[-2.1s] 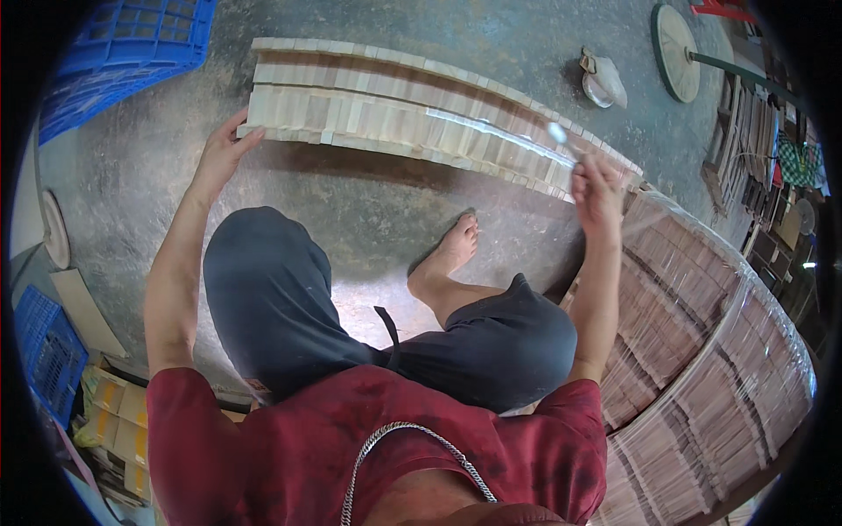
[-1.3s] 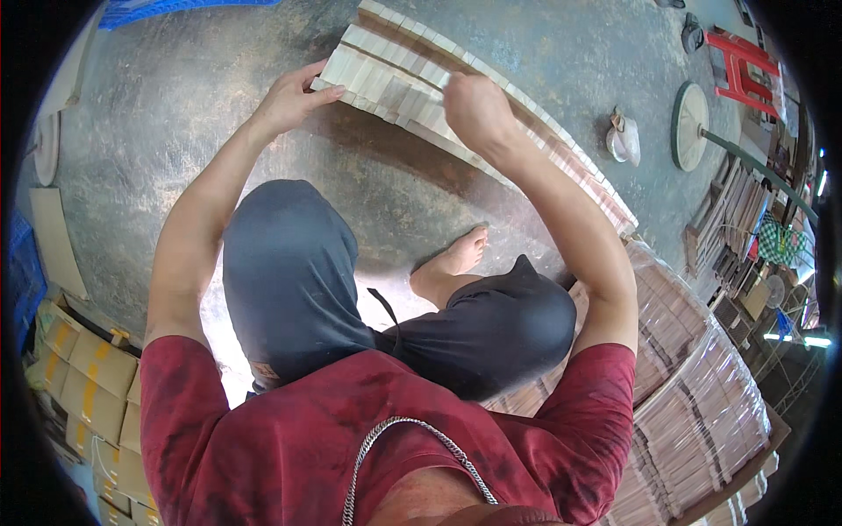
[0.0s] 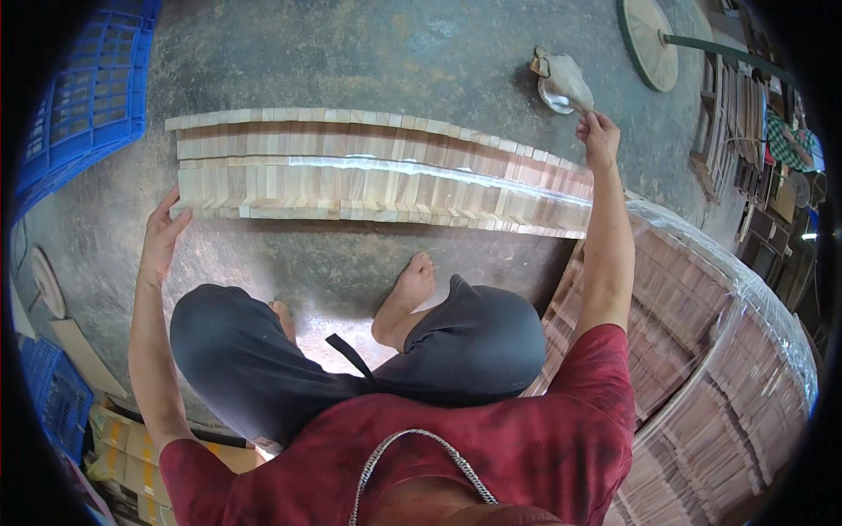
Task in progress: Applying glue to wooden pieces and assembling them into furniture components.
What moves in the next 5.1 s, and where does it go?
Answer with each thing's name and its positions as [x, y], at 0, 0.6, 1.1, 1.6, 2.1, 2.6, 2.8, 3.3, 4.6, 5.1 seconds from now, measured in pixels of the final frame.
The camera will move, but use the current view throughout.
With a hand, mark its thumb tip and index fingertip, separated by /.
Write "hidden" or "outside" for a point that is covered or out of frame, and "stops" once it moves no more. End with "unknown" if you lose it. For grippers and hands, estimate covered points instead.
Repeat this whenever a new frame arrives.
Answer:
row of stacked wooden pieces: [388, 171] [389, 169] [383, 160] [346, 162] [312, 178] [300, 176] [317, 167] [369, 162] [316, 187] [299, 178]
small glue brush: [576, 108] [566, 111] [607, 136] [368, 149] [273, 154] [223, 152] [292, 153] [465, 172] [272, 143] [205, 149]
left hand: [188, 211]/[185, 184] [188, 210]/[185, 185] [195, 204]/[193, 177] [203, 195]/[200, 165] [212, 191]/[210, 166] [209, 192]/[209, 167] [213, 196]/[209, 164] [201, 199]/[198, 170] [216, 188]/[214, 162] [221, 185]/[212, 156]
right hand: [586, 111]/[580, 109] [582, 115]/[573, 113] [622, 152]/[613, 141] [397, 137]/[388, 140] [265, 133]/[277, 130] [222, 143]/[228, 139] [303, 149]/[304, 143] [488, 177]/[483, 172] [260, 134]/[283, 131] [185, 144]/[205, 141]

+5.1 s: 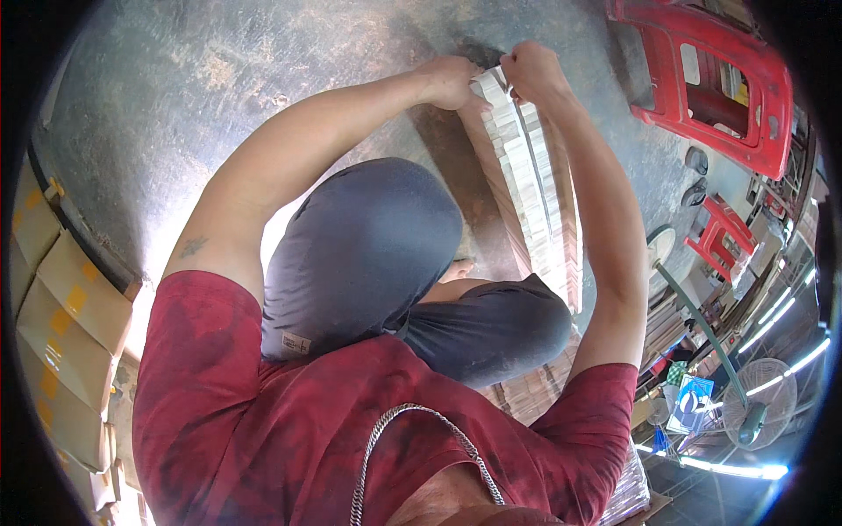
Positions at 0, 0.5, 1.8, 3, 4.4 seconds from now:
row of stacked wooden pieces: [537, 184] [535, 176] [529, 181] [502, 206] [501, 207]
small glue brush: [507, 82] hidden [520, 99] [548, 291] [559, 316]
left hand: [483, 109]/[485, 79] [483, 108]/[484, 83] [480, 104]/[482, 84] [434, 70]/[433, 51] [434, 64]/[431, 44]
right hand: [505, 59]/[511, 79] [491, 28]/[491, 28] [539, 109]/[534, 110] [553, 300]/[550, 300] [560, 320]/[561, 319]

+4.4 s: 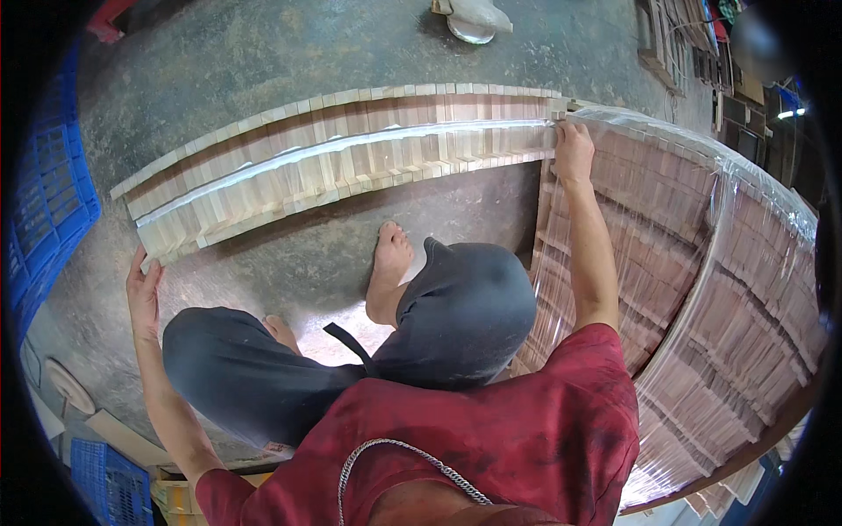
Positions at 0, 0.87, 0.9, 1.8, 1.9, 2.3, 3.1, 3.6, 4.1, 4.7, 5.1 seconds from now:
row of stacked wooden pieces: [353, 147] [354, 143] [350, 146] [315, 153] [312, 151] [302, 156] [278, 164] [272, 165] [277, 166] [287, 160] [269, 168]
small glue brush: [554, 125] [555, 124] [550, 124] [430, 135] [421, 133] [399, 144] [316, 149] [277, 159] [323, 137] [348, 145] [218, 184]
left hand: [153, 259]/[148, 241] [157, 256]/[152, 235] [157, 257]/[152, 236] [162, 255]/[153, 232] [163, 253]/[154, 229] [166, 252]/[155, 227] stops
right hand: [561, 128]/[561, 124] [558, 129]/[555, 125] [554, 129]/[551, 125] [446, 137]/[443, 131] [439, 136]/[437, 130] [419, 150]/[416, 142] [341, 143]/[335, 137] [300, 147]/[293, 143] [352, 127]/[346, 116] [372, 139]/[368, 132] [231, 173]/[224, 167]

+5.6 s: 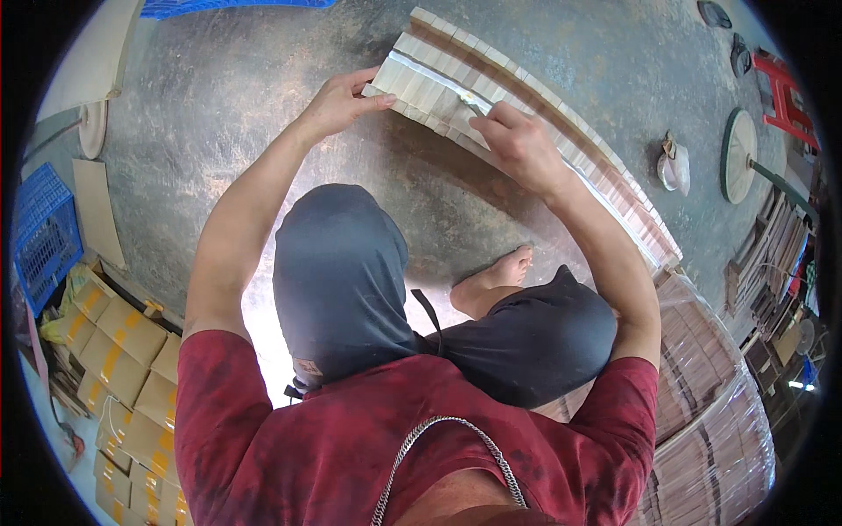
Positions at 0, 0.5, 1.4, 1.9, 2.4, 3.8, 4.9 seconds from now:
row of stacked wooden pieces: [542, 147] [531, 144] [542, 162] [536, 172] [533, 173] [555, 180] [526, 153]
small glue brush: [475, 108] [515, 118] [679, 209] [660, 180] [658, 189] stops
left hand: [393, 98]/[390, 73] [391, 100]/[388, 73] [371, 102]/[370, 77] [354, 101]/[355, 78] [341, 95]/[342, 76] [370, 102]/[366, 85] [359, 74]/[347, 53]
right hand: [489, 132]/[481, 125] [533, 123]/[530, 117] [682, 222]/[683, 219] [654, 183]/[656, 181] [742, 367]/[751, 348] [639, 288]/[630, 270] [634, 272]/[636, 258]

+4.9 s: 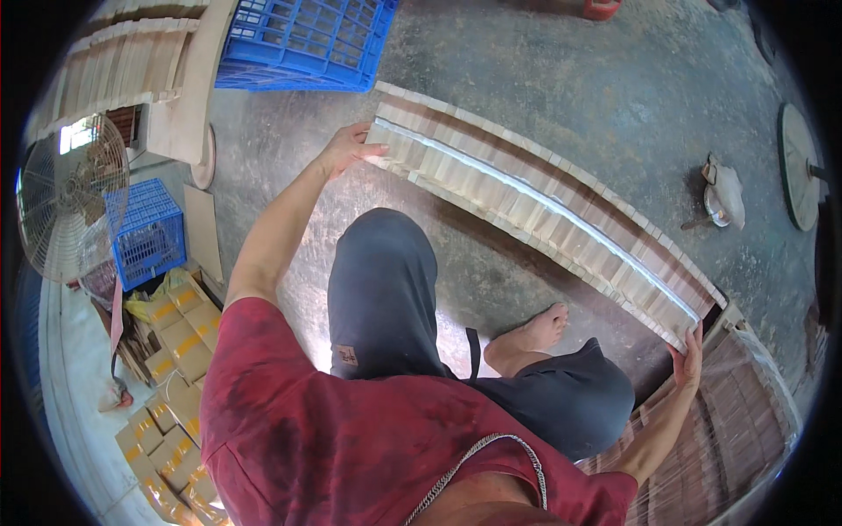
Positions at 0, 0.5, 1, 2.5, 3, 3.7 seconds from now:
row of stacked wooden pieces: [542, 203] [553, 212] [548, 208] [541, 217] [550, 213] [570, 190]
left hand: [386, 147]/[383, 129] [390, 146]/[390, 130] [390, 145]/[396, 130] [364, 159]/[371, 143] [372, 166]/[383, 150] [367, 177]/[380, 160]
right hand: [688, 329]/[696, 314] [682, 320]/[704, 300] [688, 316]/[707, 296] [687, 316]/[708, 292] [728, 327]/[756, 296] unknown

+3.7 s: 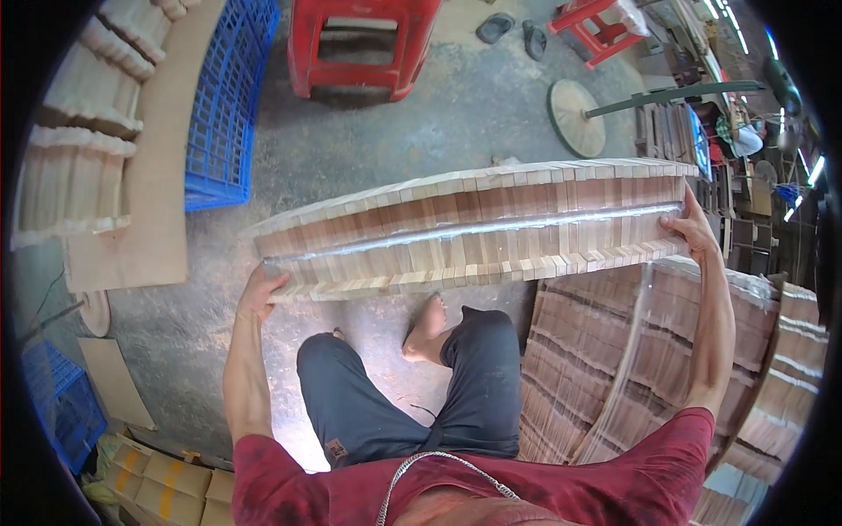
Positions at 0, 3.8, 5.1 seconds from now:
row of stacked wooden pieces: [480, 227] outside hidden
left hand: [287, 277]/[286, 256] outside outside

